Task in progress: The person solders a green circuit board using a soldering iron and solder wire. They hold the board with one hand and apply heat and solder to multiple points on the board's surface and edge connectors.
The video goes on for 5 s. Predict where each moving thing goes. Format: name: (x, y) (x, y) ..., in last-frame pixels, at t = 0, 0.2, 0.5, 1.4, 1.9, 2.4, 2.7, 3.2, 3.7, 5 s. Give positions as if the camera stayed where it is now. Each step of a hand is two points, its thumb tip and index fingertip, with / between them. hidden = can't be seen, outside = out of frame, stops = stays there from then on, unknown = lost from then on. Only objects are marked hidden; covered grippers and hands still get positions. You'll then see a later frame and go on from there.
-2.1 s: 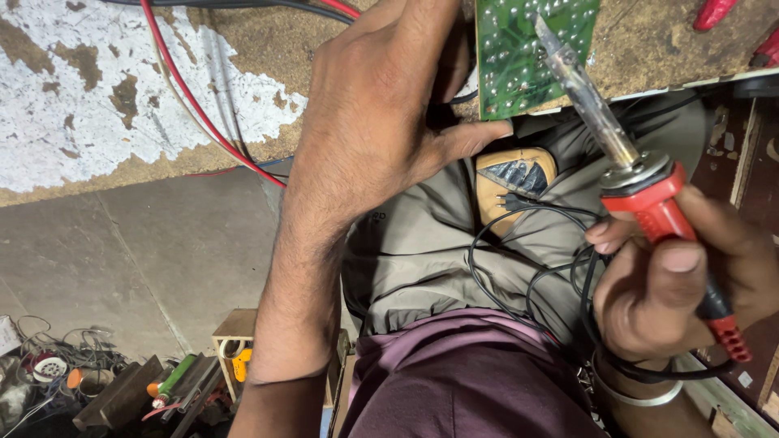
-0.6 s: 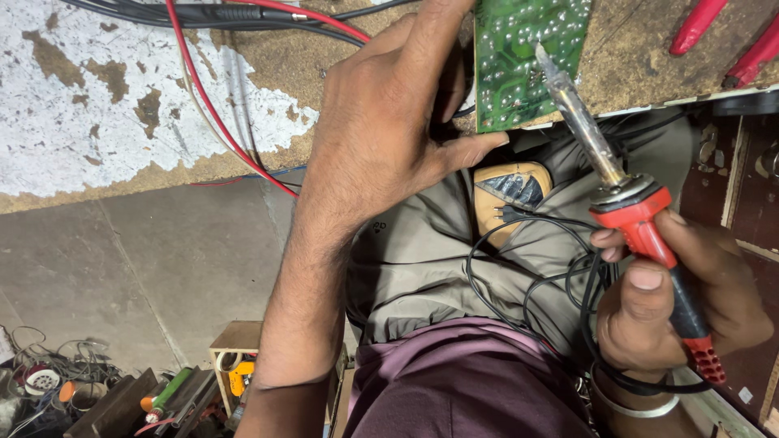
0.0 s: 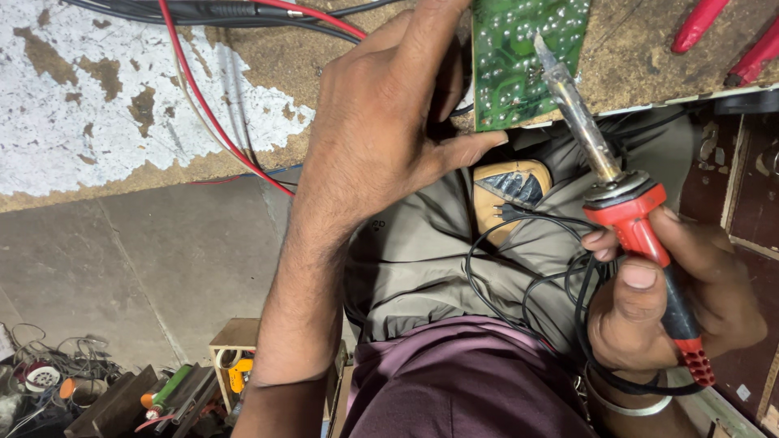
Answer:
green circuit board: (529, 54) (529, 53) (526, 51) (522, 35) (522, 36) (527, 30) (528, 33) (523, 31) stops
red and black soldering iron: (623, 201) (621, 200) (620, 200) (628, 202) (627, 203) (628, 202) (643, 196) (634, 194) (633, 192) (644, 185)
right hand: (631, 277)/(647, 223) (626, 275)/(647, 224) (629, 275)/(645, 225) (635, 271)/(654, 225) (635, 273)/(658, 226) (632, 272)/(655, 226) (650, 269)/(671, 220) (641, 265)/(663, 217) (645, 266)/(661, 213) (661, 258)/(675, 203)

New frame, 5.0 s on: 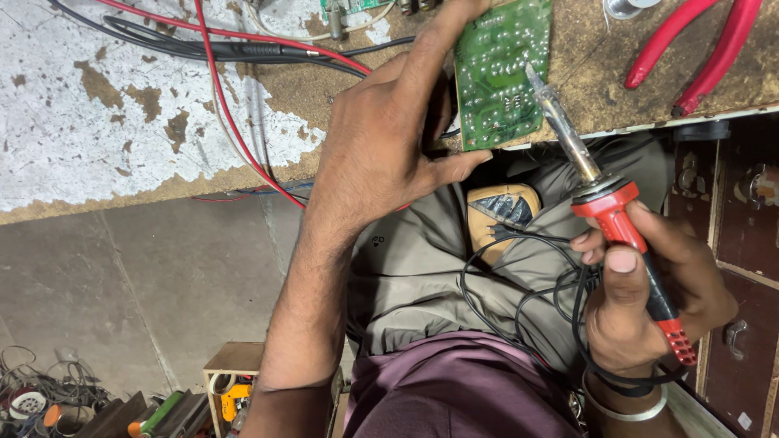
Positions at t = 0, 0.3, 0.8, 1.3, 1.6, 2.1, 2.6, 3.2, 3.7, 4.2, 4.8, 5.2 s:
red and black soldering iron: (605, 198) (599, 197) (601, 193) (587, 220) (583, 217) (587, 214) (588, 211) (600, 219) (588, 214) (598, 214) (581, 217) (583, 216)
left hand: (483, 161)/(459, 6) (485, 161)/(461, 1) (486, 159)/outside (481, 160)/outside (482, 164)/outside (478, 163)/outside (480, 160)/outside (478, 160)/outside (479, 156)/outside (480, 158)/outside (480, 156)/outside (479, 160)/outside
right hand: (620, 257)/(631, 214) (616, 253)/(626, 213) (618, 254)/(630, 213) (606, 279)/(618, 233) (598, 270)/(610, 233) (598, 260)/(611, 226) (598, 259)/(617, 223) (619, 273)/(629, 232) (594, 262)/(612, 232) (608, 269)/(625, 233) (589, 268)/(608, 236) (588, 267)/(611, 232)

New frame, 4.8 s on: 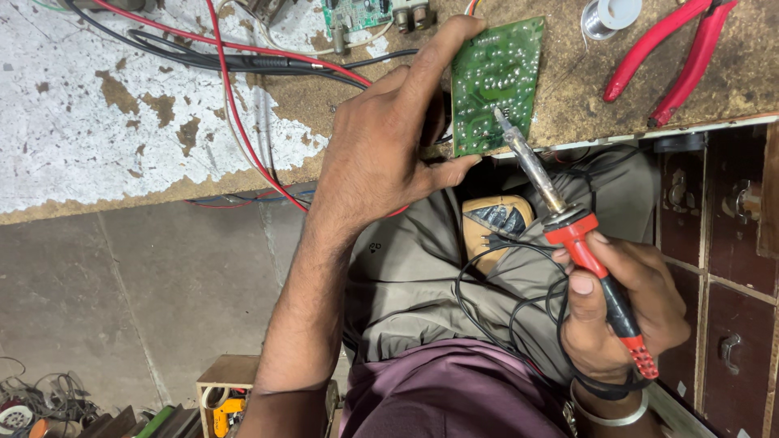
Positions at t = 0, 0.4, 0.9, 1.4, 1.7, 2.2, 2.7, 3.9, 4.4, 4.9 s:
red and black soldering iron: (570, 226) (571, 225) (571, 225) (579, 228) (577, 223) (572, 225) (564, 228) outside (625, 221) (592, 219)
right hand: (577, 272)/(594, 244) (576, 271)/(596, 240) (576, 270)/(593, 240) (588, 277)/(604, 244) (593, 277)/(603, 237) (589, 276)/(599, 237) (576, 272)/(588, 237) outside (658, 268)/(659, 232) (600, 258)/(617, 232)

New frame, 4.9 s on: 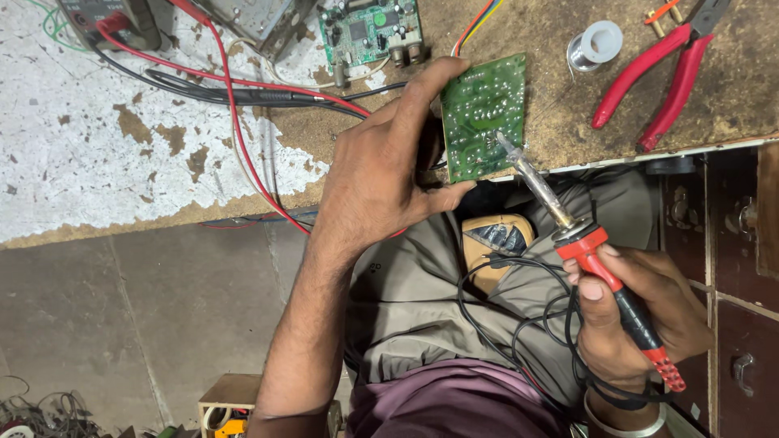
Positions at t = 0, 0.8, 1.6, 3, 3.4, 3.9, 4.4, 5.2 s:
right hand: (589, 278)/(605, 253) (579, 280)/(599, 256) (574, 276)/(596, 251) stops

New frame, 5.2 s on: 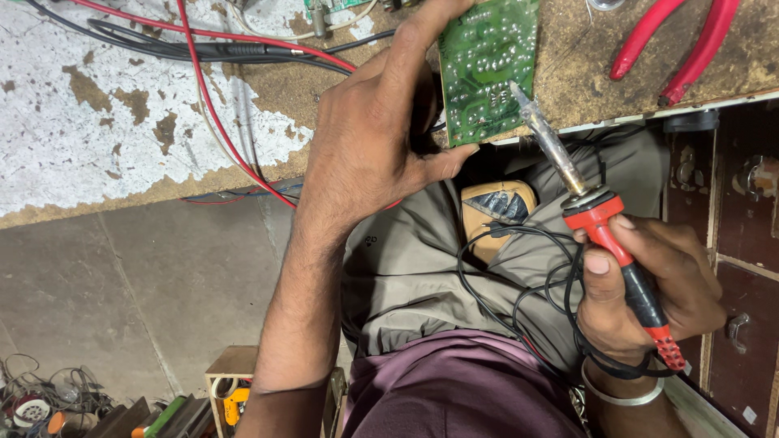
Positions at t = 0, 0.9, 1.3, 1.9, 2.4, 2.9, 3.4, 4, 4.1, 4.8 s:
left hand: (470, 154)/(450, 8) (472, 151)/(448, 1) (470, 155)/outside stops
right hand: (590, 256)/(621, 229) (587, 257)/(617, 228) (591, 252)/(622, 222) (597, 247)/(624, 220) (586, 253)/(618, 224) (583, 252)/(617, 221) (600, 246)/(629, 216) (599, 245)/(623, 219) (597, 241)/(621, 216) (596, 248)/(622, 220)

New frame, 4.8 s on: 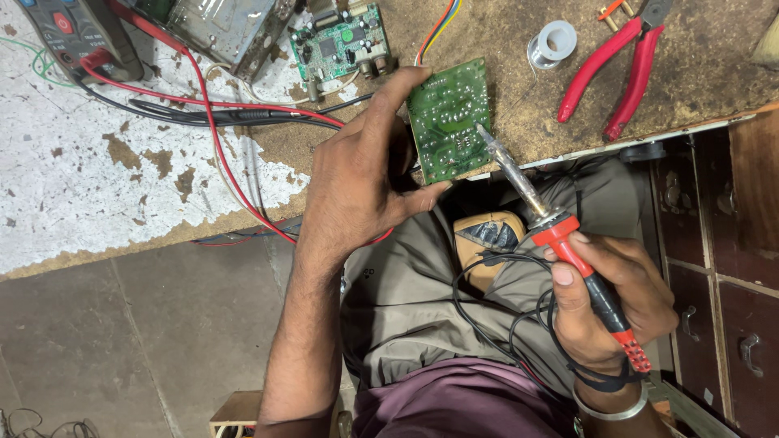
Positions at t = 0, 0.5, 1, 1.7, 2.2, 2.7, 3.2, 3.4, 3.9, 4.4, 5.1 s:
red and black soldering iron: (554, 229) (552, 223) (641, 152) outside (691, 162) (690, 198) (623, 205) (620, 204) (668, 208) (651, 198) (640, 194)
left hand: (443, 190)/(415, 69) (444, 192)/(414, 65) (442, 189)/(410, 63) (441, 196)/(405, 58) (448, 190)/(406, 50) (446, 184)/(405, 52) (442, 184)/(403, 51) (443, 184)/(407, 47) (445, 186)/(409, 52) (447, 186)/(409, 52) (444, 191)/(373, 26)
right hand: (559, 265)/(579, 239) (555, 256)/(579, 234) (639, 196)/(661, 165) outside (711, 195)/(716, 177) (719, 236)/(712, 219) (649, 240)/(649, 218) (642, 239)/(644, 217) (692, 249)/(694, 223) (673, 241)/(678, 210) (661, 231)/(662, 209)

